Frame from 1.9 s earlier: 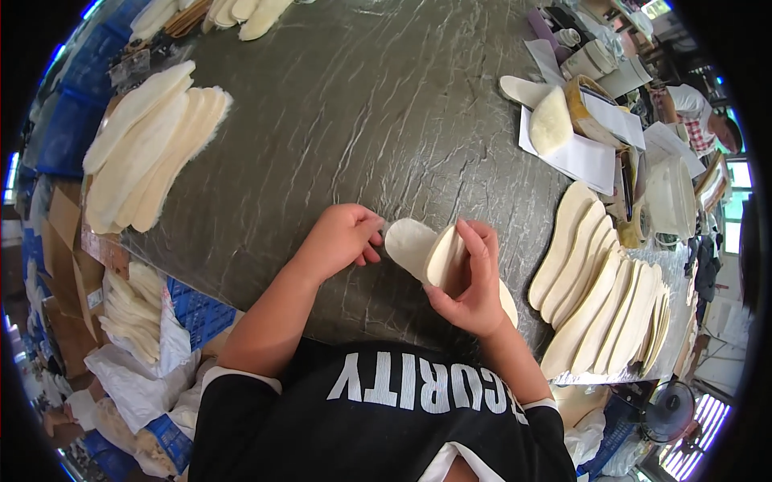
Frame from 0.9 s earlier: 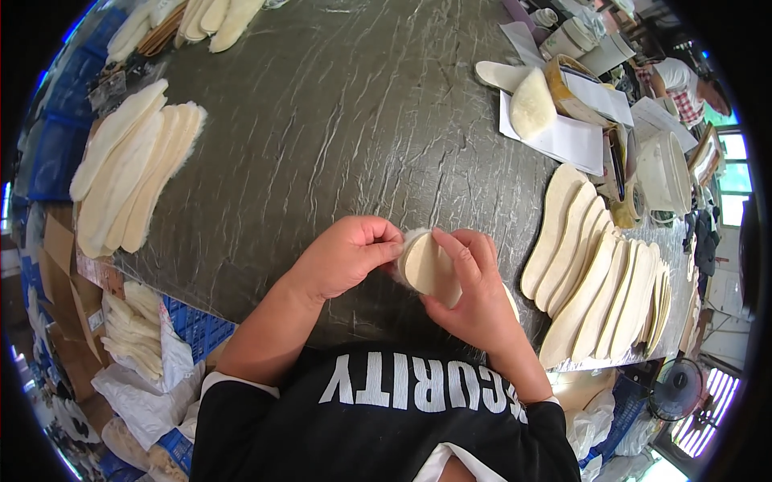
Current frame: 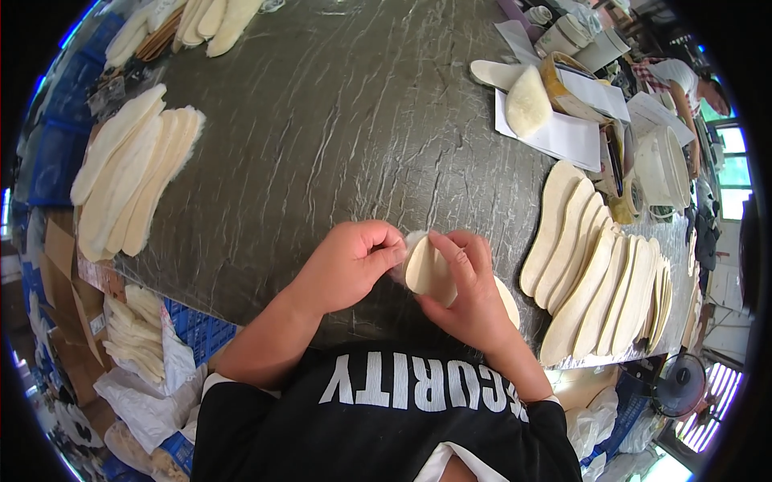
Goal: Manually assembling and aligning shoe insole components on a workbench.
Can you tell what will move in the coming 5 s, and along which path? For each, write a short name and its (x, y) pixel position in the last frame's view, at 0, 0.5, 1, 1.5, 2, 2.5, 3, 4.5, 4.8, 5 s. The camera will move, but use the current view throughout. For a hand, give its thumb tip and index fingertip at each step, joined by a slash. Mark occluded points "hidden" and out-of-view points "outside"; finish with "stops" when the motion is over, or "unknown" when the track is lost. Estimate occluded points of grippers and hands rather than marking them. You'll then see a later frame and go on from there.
cream insole with fleece layer: (444, 272) (444, 281) (429, 293) (425, 306) (417, 315) (418, 322) (425, 327) (437, 303) stops
left hand: (400, 254)/(401, 261) (389, 286)/(385, 272) (367, 280)/(360, 266) (379, 290)/(376, 273) (362, 293)/(358, 278) (400, 326)/(412, 305) (410, 334)/(418, 318) (406, 317)/(412, 303) (415, 313)/(419, 304) (417, 308)/(422, 301)
right hand: (426, 297)/(431, 235) (419, 305)/(444, 242) (437, 299)/(444, 276) (437, 320)/(445, 281) (437, 325)/(440, 299) (426, 333)/(428, 312) (437, 338)/(441, 320) (492, 309)/(480, 301) (496, 314)/(480, 305) (496, 316)/(481, 307)

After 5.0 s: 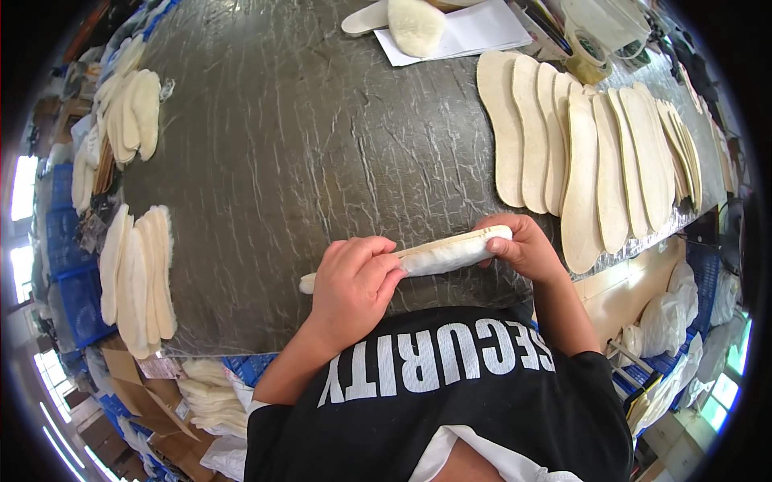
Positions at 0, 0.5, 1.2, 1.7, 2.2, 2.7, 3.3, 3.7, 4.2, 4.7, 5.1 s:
cream insole with fleece layer: (416, 259) (416, 263) (404, 263) (410, 265) (401, 252) (419, 275) (430, 285) (429, 289) (429, 290) (428, 288) (421, 293)
left hand: (398, 273)/(392, 265) (402, 271)/(400, 250) (381, 282)/(361, 244) (380, 268)/(379, 261) (375, 292)/(339, 231) (384, 278)/(376, 265) (397, 286)/(400, 276) (397, 294)/(394, 287) (399, 291)/(394, 284) (403, 284)/(398, 281) (402, 283)/(397, 284)
right hand: (487, 244)/(474, 241) (487, 248)/(470, 248) (453, 266)/(445, 250) (447, 265)/(450, 250) (409, 234)/(414, 245) (410, 235)/(406, 241) (408, 270)/(416, 274) (406, 269)/(416, 273) (405, 273)/(415, 272) (413, 279)/(416, 271) (426, 289)/(426, 273)

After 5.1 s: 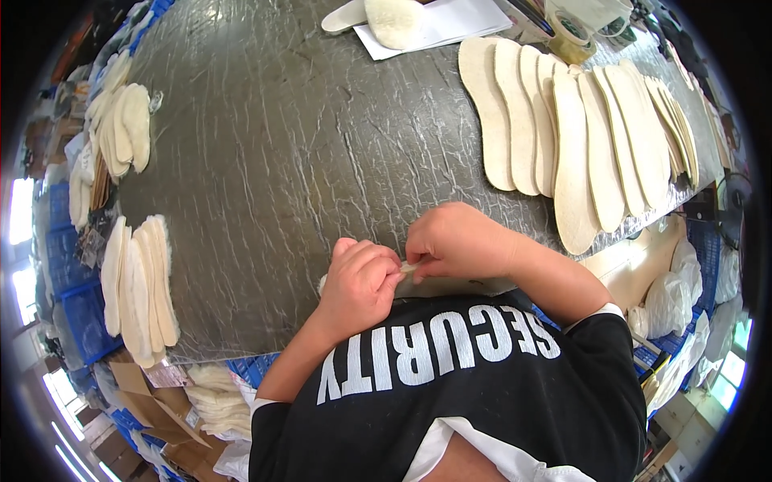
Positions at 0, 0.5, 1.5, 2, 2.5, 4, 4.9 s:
cream insole with fleece layer: (416, 283) (409, 288) (403, 276) (432, 270) (107, 294) (114, 290) (114, 290)
cream felt insole: hidden hidden hidden hidden hidden (699, 135) (370, 249)
white fleece insole liner: (387, 18) (387, 18) (387, 18) (387, 18) (387, 18) (387, 18) (363, 22)
left hand: (396, 275)/(391, 275) (394, 280)/(388, 269) (383, 292)/(373, 248) (409, 302)/(393, 262) (111, 314)/(92, 302) (491, 191)/(487, 184) (311, 43)/(310, 38)
right hand: (420, 280)/(420, 263) (413, 272)/(415, 266) (416, 293)/(397, 256) (499, 236)/(474, 197) (535, 198)/(519, 186) (687, 155)/(690, 148) (429, 141)/(429, 134)

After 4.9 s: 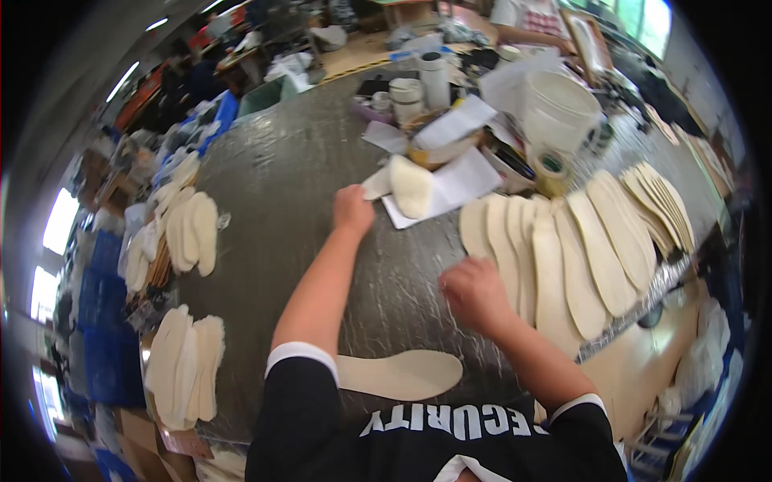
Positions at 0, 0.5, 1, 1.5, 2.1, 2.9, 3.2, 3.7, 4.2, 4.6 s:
cream felt insole: (396, 375) (396, 375) (396, 375) (396, 375) (397, 384) (261, 411) (260, 393) (383, 393) (395, 390) (400, 386)
white fleece insole liner: (404, 184) (424, 185) (374, 171) (346, 289) (328, 316) (312, 321) (320, 334) (434, 348) (436, 349) (446, 344)
left hand: (365, 199)/(364, 194) (380, 187)/(381, 187) (349, 152)/(353, 153) (301, 255)/(315, 249) (279, 352)/(286, 344) (266, 433)/(288, 408) (268, 421)/(273, 396) (361, 432)/(356, 397) (390, 427)/(379, 387) (378, 418)/(374, 383)
right hand: (448, 293)/(448, 288) (436, 217)/(437, 204) (411, 210)/(424, 181) (396, 295)/(391, 289) (443, 372)/(450, 357) (357, 339)/(327, 296) (368, 347)/(342, 324) (453, 379)/(445, 356) (447, 375)/(451, 367) (470, 355)/(472, 355)

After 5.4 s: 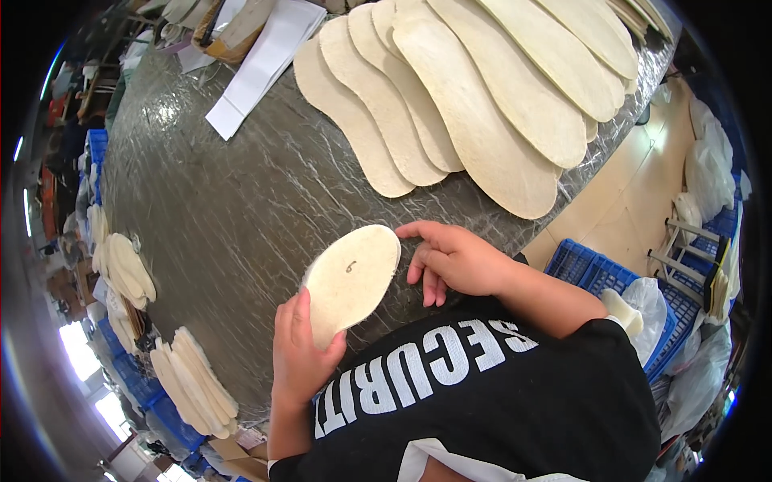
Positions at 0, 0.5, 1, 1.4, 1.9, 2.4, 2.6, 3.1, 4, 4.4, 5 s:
cream felt insole: (343, 289) (337, 287) (337, 287) (336, 287) (340, 287) (345, 288) (346, 288) (356, 302) (355, 300) (346, 281) (332, 273)
white fleece insole liner: (314, 268) (314, 268) (314, 268) (314, 268) (314, 268) (314, 268) (314, 268) (322, 276) (325, 275) (332, 288) (340, 304)
left hand: (333, 336)/(304, 289) (331, 335)/(299, 286) (329, 332)/(301, 283) (331, 332)/(302, 281) (336, 333)/(305, 281) (343, 337)/(308, 278) (343, 337)/(309, 280) (338, 334)/(314, 301) (325, 297)/(322, 300) (312, 284)/(310, 288) (300, 271)/(299, 277)

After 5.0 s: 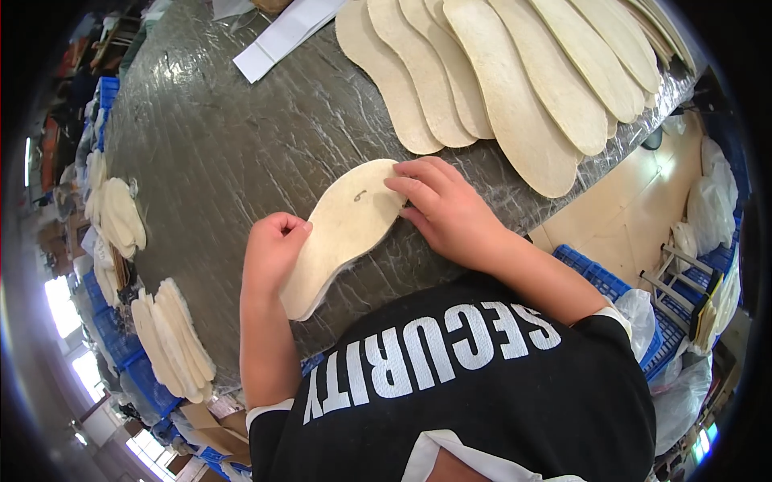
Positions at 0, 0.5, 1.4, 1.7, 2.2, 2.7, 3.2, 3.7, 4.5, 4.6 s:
white fleece insole liner: (344, 265) (327, 256) (299, 239) (314, 236) (326, 231) (338, 224) (308, 236) (300, 231) stops
left hand: (306, 226)/(304, 233) (310, 221)/(306, 228) (271, 253)/(280, 251) (295, 245)/(303, 245) (285, 241)/(293, 230) (312, 245)/(316, 242) (289, 247)/(299, 240) stops
right hand: (404, 221)/(387, 183) (340, 233)/(313, 182) (293, 219)/(294, 214) (293, 206)/(299, 206) (306, 186)/(317, 196) (310, 189)/(316, 191) (309, 213)/(323, 207) (312, 216)/(324, 208) stops

